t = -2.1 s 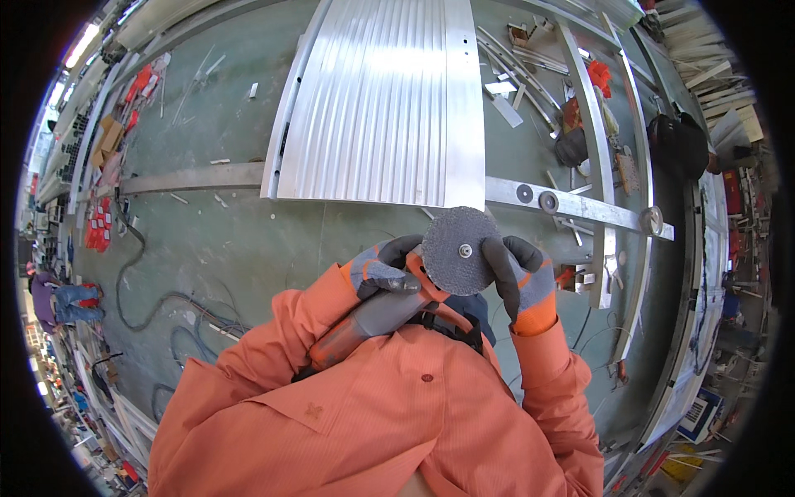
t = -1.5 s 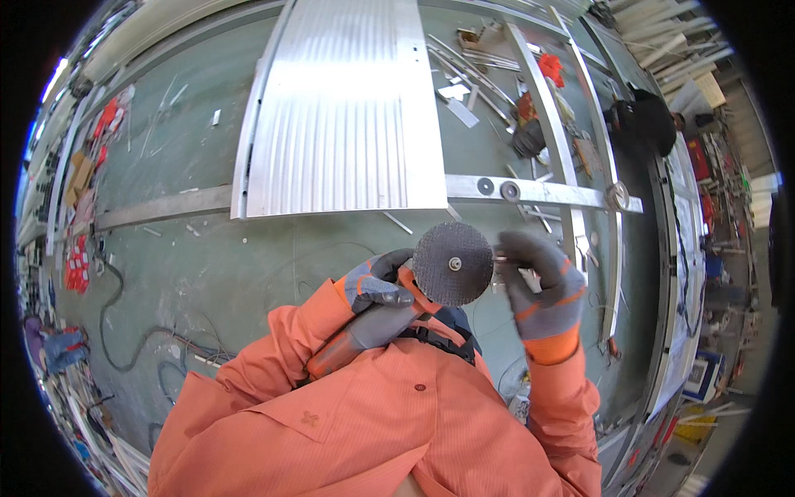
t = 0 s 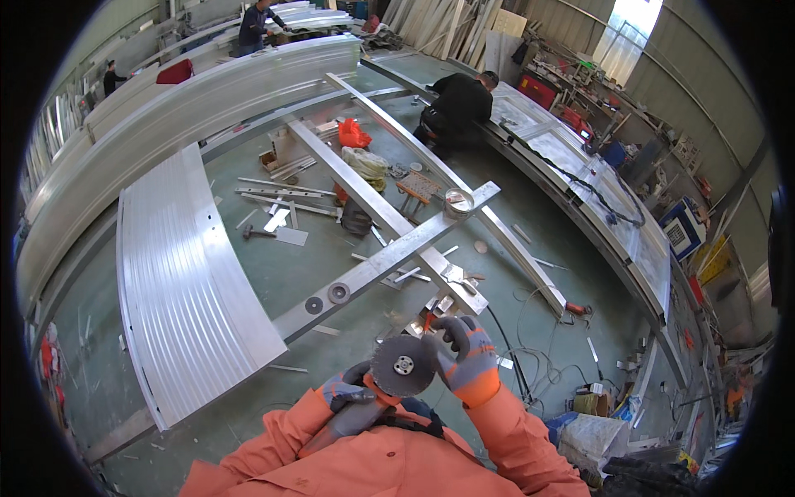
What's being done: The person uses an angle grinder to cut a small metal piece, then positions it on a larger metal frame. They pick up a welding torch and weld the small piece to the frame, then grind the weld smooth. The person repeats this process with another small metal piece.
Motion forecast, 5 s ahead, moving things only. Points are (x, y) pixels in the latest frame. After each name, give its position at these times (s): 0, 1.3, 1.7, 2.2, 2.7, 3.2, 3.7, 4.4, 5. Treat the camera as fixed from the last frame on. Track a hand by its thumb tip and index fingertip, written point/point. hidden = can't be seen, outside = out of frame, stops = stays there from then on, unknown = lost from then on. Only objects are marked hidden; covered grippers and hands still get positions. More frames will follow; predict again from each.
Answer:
orange and grey angle grinder: (358, 410) (513, 326) (524, 311) (557, 263) (548, 263) (559, 248) (555, 256) (562, 250) (562, 257)
dark cutting disc: (404, 365) (522, 287) (535, 262) (550, 237) (547, 226) (554, 219) (551, 229) (557, 227) (542, 222)
left hand: (373, 397)/(388, 364) (519, 309)/(500, 291) (530, 291)/(509, 276) (556, 246)/(531, 241) (547, 247)/(523, 238) (559, 235)/(534, 226) (558, 244)/(531, 238) (562, 235)/(536, 230) (555, 238)/(547, 236)
right hand: (427, 346)/(435, 339) (535, 286)/(521, 254) (560, 271)/(541, 233) (565, 244)/(550, 217) (569, 227)/(553, 199) (569, 224)/(555, 195) (566, 229)/(550, 210) (566, 228)/(551, 205) (561, 216)/(547, 184)

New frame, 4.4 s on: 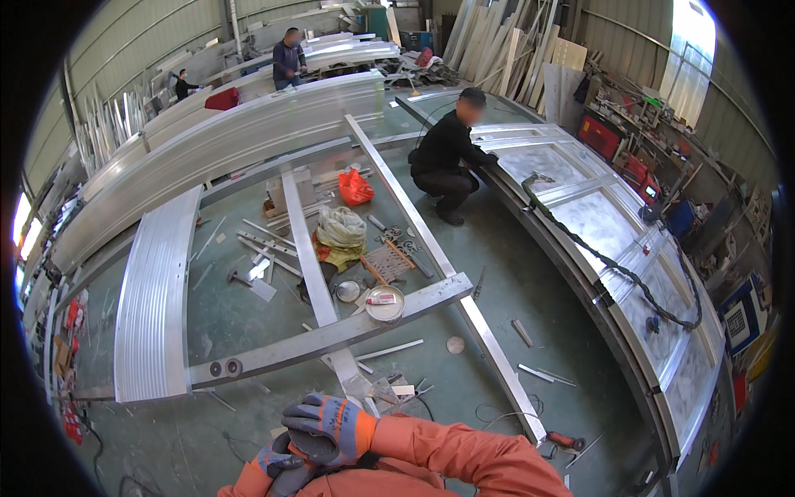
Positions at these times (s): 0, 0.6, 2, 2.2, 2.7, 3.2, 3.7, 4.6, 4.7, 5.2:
orange and grey angle grinder: (296, 476) (291, 483) (124, 447) (104, 404) (63, 374) (45, 365) hidden hidden hidden hidden
dark cutting disc: (313, 444) (301, 424) (114, 412) (96, 372) (50, 349) hidden hidden hidden hidden (46, 370)
left hand: (300, 460)/(308, 426) (300, 456)/(300, 444) (115, 448)/(101, 436) (139, 487)/(137, 486) outside (96, 468)/(99, 471) unknown
right hand: (321, 455)/(285, 416) (323, 435)/(306, 378) (124, 455)/(124, 453) (101, 404)/(103, 404) (58, 365)/(59, 367) unknown

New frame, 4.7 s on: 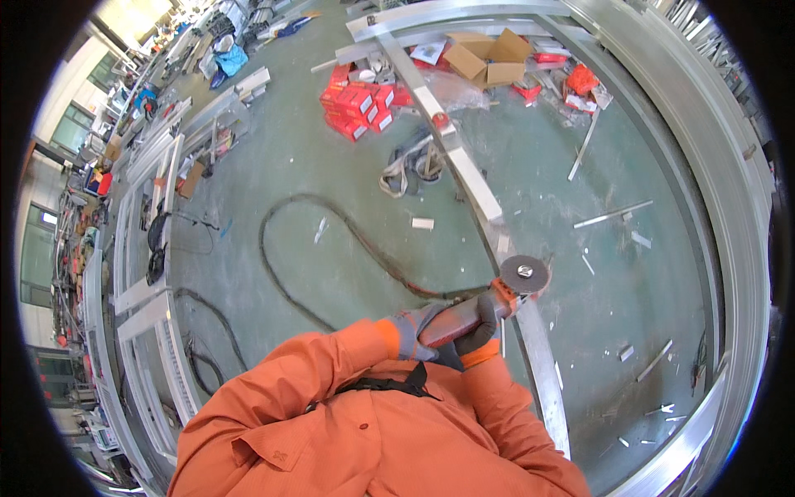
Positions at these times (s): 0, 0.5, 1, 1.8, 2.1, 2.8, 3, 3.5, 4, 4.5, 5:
orange and grey angle grinder: (467, 316) (488, 241) (461, 215) (410, 257) (382, 276) (392, 264) (396, 258) (426, 238) (443, 230) (480, 207) (479, 211)
dark cutting disc: (524, 273) (551, 221) (530, 234) (459, 279) (419, 298) (435, 283) (436, 272) (465, 241) (485, 230) (514, 193) (508, 195)
left hand: (437, 358)/(450, 314) (463, 265)/(490, 239) (401, 191)/(449, 195) (454, 178)/(480, 168) (476, 207)/(500, 198) (465, 162)/(483, 159) (441, 172)/(455, 180) (448, 189)/(463, 182) (478, 194)/(492, 173) (473, 184)/(485, 167) (475, 183)/(485, 170)
right hand: (486, 301)/(473, 294) (509, 229)/(498, 230) (483, 221)/(482, 226) (423, 254)/(426, 268) (393, 273)/(396, 292) (404, 261)/(408, 274) (405, 254)/(407, 264) (434, 231)/(437, 242) (451, 225)/(455, 234) (485, 199)/(490, 205) (480, 202)/(490, 209)

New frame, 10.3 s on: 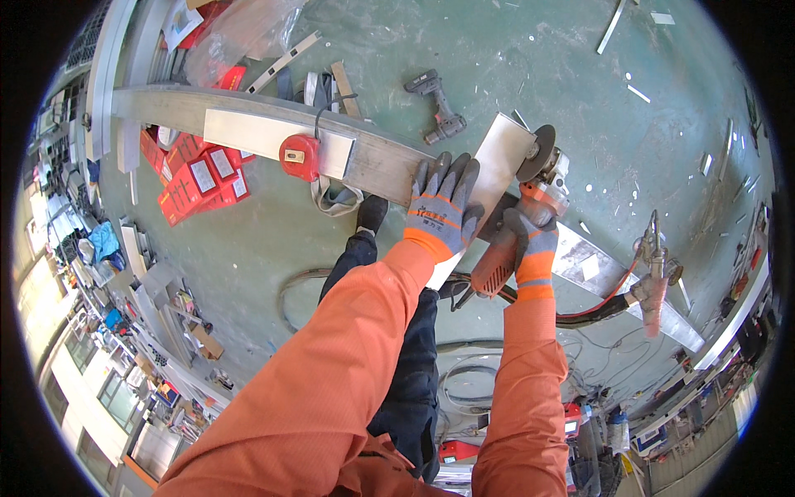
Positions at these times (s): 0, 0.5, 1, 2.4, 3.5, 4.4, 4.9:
orange and grey angle grinder: (517, 234) (517, 258) (473, 375) (466, 385) (461, 383) (474, 395) (497, 386)
dark cutting disc: (537, 153) (559, 193) (500, 338) (506, 351) (494, 340) (527, 378) (537, 393)
short rectangular aluminum tube: (482, 191) (475, 194) (488, 190) (466, 219) (449, 204) (454, 198) (454, 198)
left hand: (471, 213)/(468, 163) (474, 219)/(462, 159) (464, 237)/(477, 178) (457, 257)/(485, 188) (444, 231)/(486, 190) (433, 412)/(430, 386) (453, 401)/(467, 375)
right hand: (510, 216)/(524, 207) (518, 235)/(528, 229) (460, 365)/(477, 356) (465, 380)/(477, 369) (454, 371)/(466, 361) (482, 381)/(476, 370) (486, 379)/(485, 370)

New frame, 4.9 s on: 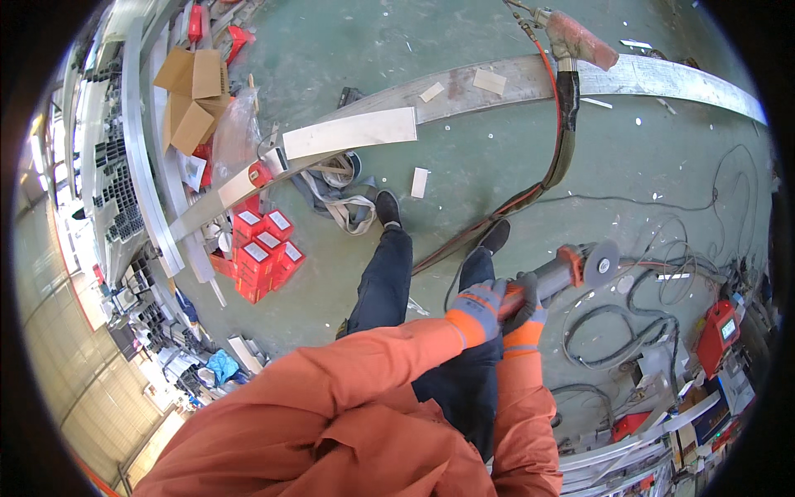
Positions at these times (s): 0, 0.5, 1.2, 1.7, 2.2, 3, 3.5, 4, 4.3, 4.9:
orange and grey angle grinder: (547, 281) (615, 344) (574, 165) (545, 171) stops
dark cutting disc: (601, 263) (639, 307) (587, 148) (566, 146) stops
welding torch with hose: (576, 39) (576, 39) (576, 39) (576, 39) (576, 39) (531, 177) (477, 161) (480, 160) (494, 159) (493, 162)
left hand: (499, 321)/(500, 284) (376, 169)/(357, 121) (362, 136)/(352, 103) (369, 143)/(353, 107) (373, 141)/(353, 103) (372, 133)/(344, 98) stops
right hand: (527, 279)/(532, 274) (598, 362)/(622, 347) (574, 198)/(577, 200) (620, 190)/(622, 186) (623, 75)/(634, 71) (530, 183)/(536, 169) (485, 176)/(492, 159) (487, 170)/(494, 160) (498, 181)/(504, 160) (492, 183)/(512, 153)

